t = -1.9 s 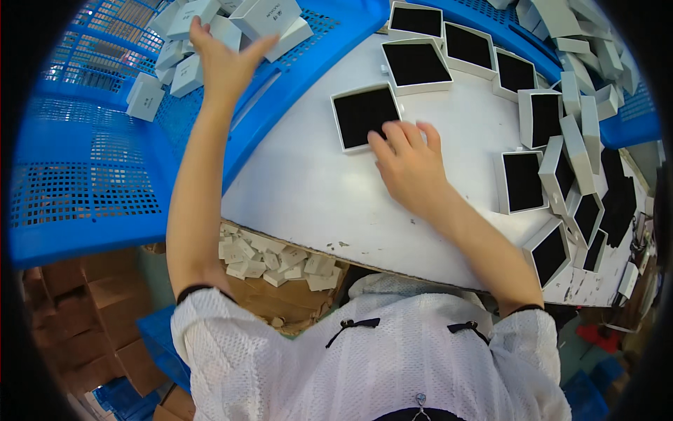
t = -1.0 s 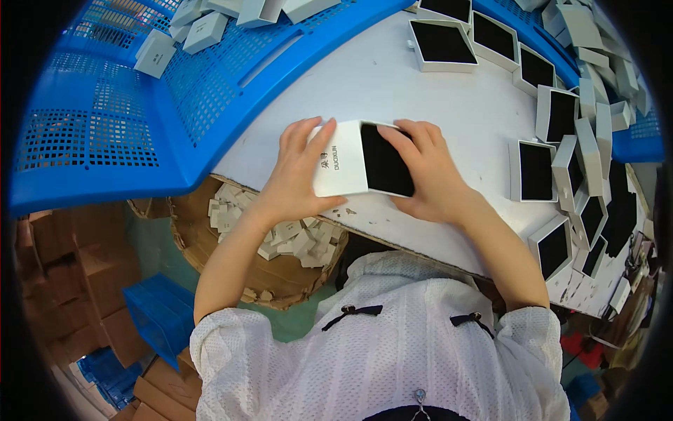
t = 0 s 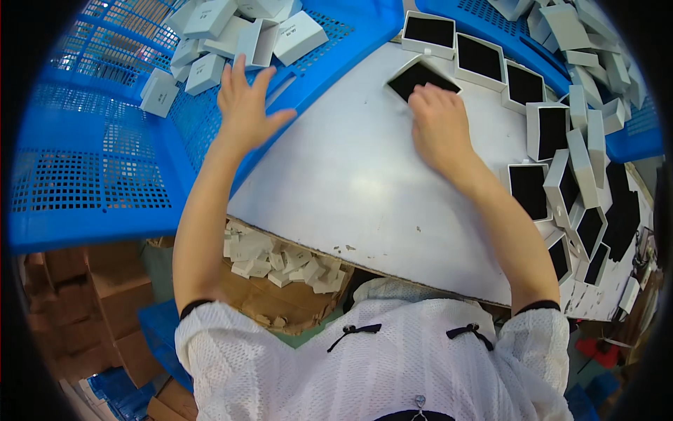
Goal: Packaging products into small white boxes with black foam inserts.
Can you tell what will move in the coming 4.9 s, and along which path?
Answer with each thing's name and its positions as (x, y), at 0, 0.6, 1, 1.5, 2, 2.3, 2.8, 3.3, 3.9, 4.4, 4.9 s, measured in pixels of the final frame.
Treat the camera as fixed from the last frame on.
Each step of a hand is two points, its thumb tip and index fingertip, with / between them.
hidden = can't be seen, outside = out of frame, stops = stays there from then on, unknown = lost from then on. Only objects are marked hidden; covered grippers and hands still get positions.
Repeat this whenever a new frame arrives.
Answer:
white tray with black foam: (423, 82) (421, 133) (386, 198) hidden hidden hidden hidden hidden hidden hidden hidden
white printed box sleeve: (256, 43) (318, 175) (348, 200) (381, 235) hidden hidden hidden hidden hidden hidden hidden
white printed box sleeve: (299, 37) (299, 37) (299, 37) (299, 37) (299, 37) (396, 81) (356, 166) (389, 214) hidden hidden hidden
white tray with black foam: (480, 60) (480, 60) (480, 60) (480, 60) (474, 65) (461, 105) (423, 145) (429, 237) hidden hidden hidden
white tray with black foam: (429, 33) (429, 33) (429, 33) (429, 33) (429, 33) (429, 33) (429, 33) (429, 33) (427, 34) (447, 143) (442, 147)
white printed box sleeve: hidden hidden hidden hidden hidden hidden hidden hidden hidden (216, 50) (371, 165)
left hand: (287, 112)/(271, 69) (309, 155)/(314, 132) (348, 225)/(345, 163) (382, 258)/(395, 212) (365, 171)/(379, 102) (386, 112)/(392, 54) (357, 201)/(342, 137) (380, 239)/(411, 193) (271, 240)/(241, 160) (234, 40)/(212, 45) (354, 199)/(371, 160)
right hand: (416, 118)/(415, 101) (407, 161)/(424, 131) (391, 227)/(384, 183) (366, 256)/(386, 191) (477, 92)/(468, 81) (488, 135)/(480, 133) (413, 173)/(426, 140) (420, 258)/(423, 196) (424, 60)/(433, 25) (474, 192)/(462, 166) (432, 181)/(460, 126)

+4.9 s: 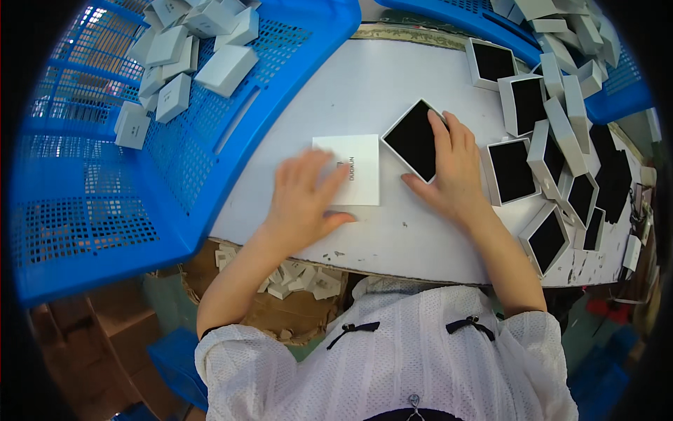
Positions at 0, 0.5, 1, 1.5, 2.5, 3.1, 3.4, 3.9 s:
white tray with black foam: (416, 140) (430, 216) hidden hidden hidden hidden hidden hidden
white printed box sleeve: (347, 169) (374, 201) (270, 246) hidden hidden hidden hidden hidden
white tray with black foam: (491, 62) (491, 62) (489, 56) (406, 122) (402, 208) hidden hidden hidden
white printed box sleeve: (227, 69) (227, 69) (227, 69) (240, 65) (363, 208) (242, 258) hidden hidden
white tray with black foam: (525, 103) (525, 103) (525, 103) (525, 103) (525, 103) (508, 89) (454, 98) (437, 108)
white printed box sleeve: hidden hidden hidden hidden hidden hidden (232, 10) (256, 43)
left hand: (336, 206)/(346, 164) (365, 231)/(390, 182) (269, 279)/(256, 210) (261, 66)/(222, 48) (357, 235)/(366, 179) (260, 220)/(229, 152) (250, 12)/(193, 14) (262, 81)/(255, 73)
right hand: (413, 175)/(433, 115) (420, 243)/(415, 180) (472, 80)/(470, 66) (396, 148)/(396, 138) (406, 228)/(389, 168) (492, 116)/(498, 102) (452, 138)/(444, 121) (464, 136)/(453, 112)

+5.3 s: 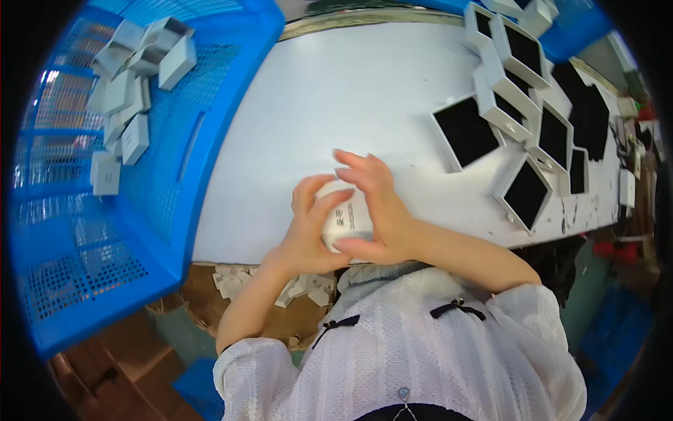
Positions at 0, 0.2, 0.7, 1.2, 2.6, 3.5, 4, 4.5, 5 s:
white printed box sleeve: (345, 216) (245, 262) hidden hidden hidden hidden hidden hidden hidden
white tray with black foam: (466, 132) (462, 133) (375, 122) (375, 122) (375, 122) (345, 117) (314, 137) (345, 183) (342, 210)
white tray with black foam: (502, 105) (491, 97) (381, 63) (348, 176) (357, 241) hidden hidden hidden hidden
white tray with black foam: (511, 82) (511, 82) (365, 17) (374, 43) stops
white printed box sleeve: (177, 62) (177, 62) (181, 58) (213, 136) (311, 249) hidden hidden hidden hidden
white printed box sleeve: (135, 139) (135, 139) (135, 139) (135, 139) (135, 139) (133, 139) (268, 165) (296, 192) (317, 209)
left hand: (353, 247)/(349, 194) (257, 296)/(233, 240) (199, 63)/(164, 65) (174, 164)/(212, 132) (325, 265)/(331, 227) (143, 136)/(115, 152) (279, 200)/(253, 146) (298, 226)/(298, 176) (330, 244)/(326, 197)
right hand: (348, 240)/(345, 172) (469, 141)/(505, 106) (397, 111)/(395, 93) (368, 229)/(353, 210) (376, 272)/(352, 219) (418, 145)/(397, 118) (339, 178)/(331, 110) (391, 217)/(336, 174) (335, 250)/(333, 176)

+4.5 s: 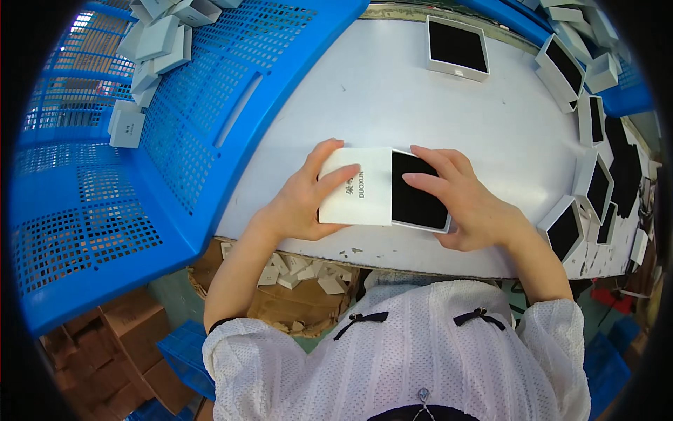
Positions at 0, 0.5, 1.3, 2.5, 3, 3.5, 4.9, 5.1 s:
white tray with black foam: (419, 189) (426, 223) hidden hidden hidden hidden hidden hidden
white tray with black foam: (457, 47) (457, 47) (436, 52) (437, 58) (481, 171) (501, 180) hidden hidden
white printed box sleeve: (355, 186) (387, 212) hidden hidden hidden hidden hidden hidden
white printed box sleeve: hidden hidden hidden (290, 86) (412, 137) (425, 170) hidden hidden
white printed box sleeve: hidden hidden hidden (368, 75) (441, 87) (441, 87) (426, 70) (453, 140)
white tray with black foam: (562, 230) (562, 230) (562, 230) (562, 230) (562, 230) (562, 230) (524, 200) (521, 191)
left hand: (343, 220)/(359, 168) (376, 246)/(389, 198) (227, 60)/(217, 26) (267, 66)/(295, 35) (392, 151)/(381, 109) (423, 200)/(422, 114) (415, 97)/(434, 31) (432, 170)/(466, 107)
right hand: (442, 229)/(405, 177) (391, 256)/(414, 182) (418, 92)/(425, 61) (424, 96)/(432, 74) (465, 211)/(496, 156) (485, 210)/(526, 159) (507, 242)/(518, 234) (503, 217)/(530, 201)

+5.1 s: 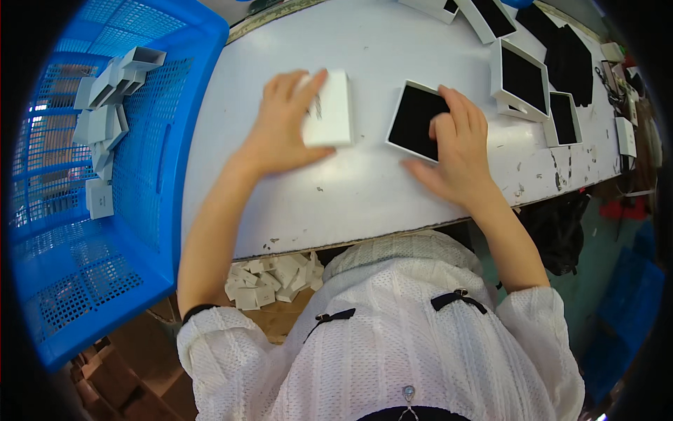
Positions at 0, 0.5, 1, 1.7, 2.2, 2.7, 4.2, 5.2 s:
white printed box sleeve: (326, 108) (338, 164) (338, 166) (322, 178) (323, 189) (343, 212) hidden hidden
white tray with black foam: (419, 122) (390, 166) (379, 166) (371, 180) (374, 196) hidden hidden hidden
white tray with black foam: (522, 79) (522, 79) (522, 79) (522, 79) (522, 79) (522, 79) (432, 74) (378, 60)
white printed box sleeve: (100, 200) (100, 200) (100, 200) (100, 200) (100, 200) (100, 200) (106, 209) (139, 120)
white printed box sleeve: hidden hidden hidden hidden hidden hidden (95, 194) (150, 80)
left hand: (325, 144)/(323, 73) (341, 198)/(347, 134) (346, 198)/(341, 141) (330, 209)/(308, 163) (321, 225)/(312, 174) (357, 230)/(337, 184) (110, 205)/(90, 209) (146, 113)/(151, 94)
right hand: (417, 158)/(433, 127) (392, 200)/(386, 142) (382, 198)/(361, 124) (374, 207)/(345, 155) (381, 216)/(348, 157) (332, 244)/(315, 170) (439, 111)/(427, 74) (415, 108)/(395, 76)

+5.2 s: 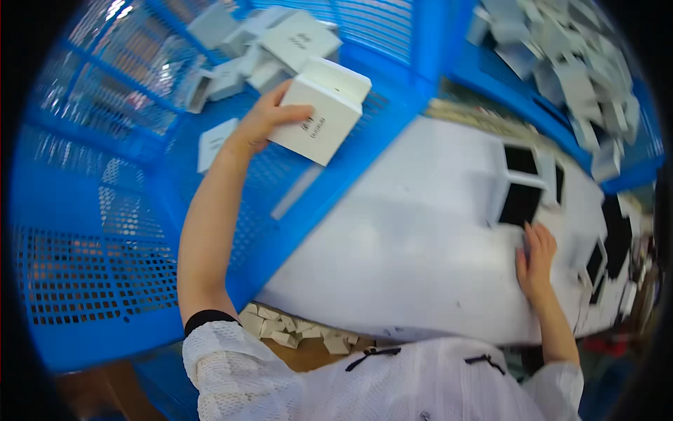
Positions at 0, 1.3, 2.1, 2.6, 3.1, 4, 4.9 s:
white tray with black foam: (517, 201) (497, 307) hidden hidden hidden hidden hidden
white printed box sleeve: (314, 121) (516, 331) hidden hidden hidden hidden hidden
white printed box sleeve: (339, 81) (393, 150) (367, 135) (432, 226) (444, 270) hidden hidden
white tray with black foam: (519, 161) (519, 161) (487, 207) (464, 221) (474, 276) hidden hidden
white tray with black foam: (553, 183) (553, 183) (553, 183) (553, 183) (553, 183) (511, 181) (451, 253)
white printed box sleeve: hidden (375, 87) (375, 87) (375, 87) (375, 87) (350, 76) (459, 264)
left hand: (310, 113)/(312, 90) (431, 309)/(460, 270) (328, 145)/(379, 101) (417, 253)/(426, 189) (423, 289)/(451, 246) (334, 103)/(363, 64) (422, 283)/(460, 240)
right hand: (523, 251)/(528, 226) (474, 312)/(485, 274) (509, 219)/(511, 211) (465, 241)/(482, 189) (458, 296)/(475, 235) (512, 227)/(530, 191) (466, 287)/(477, 225)

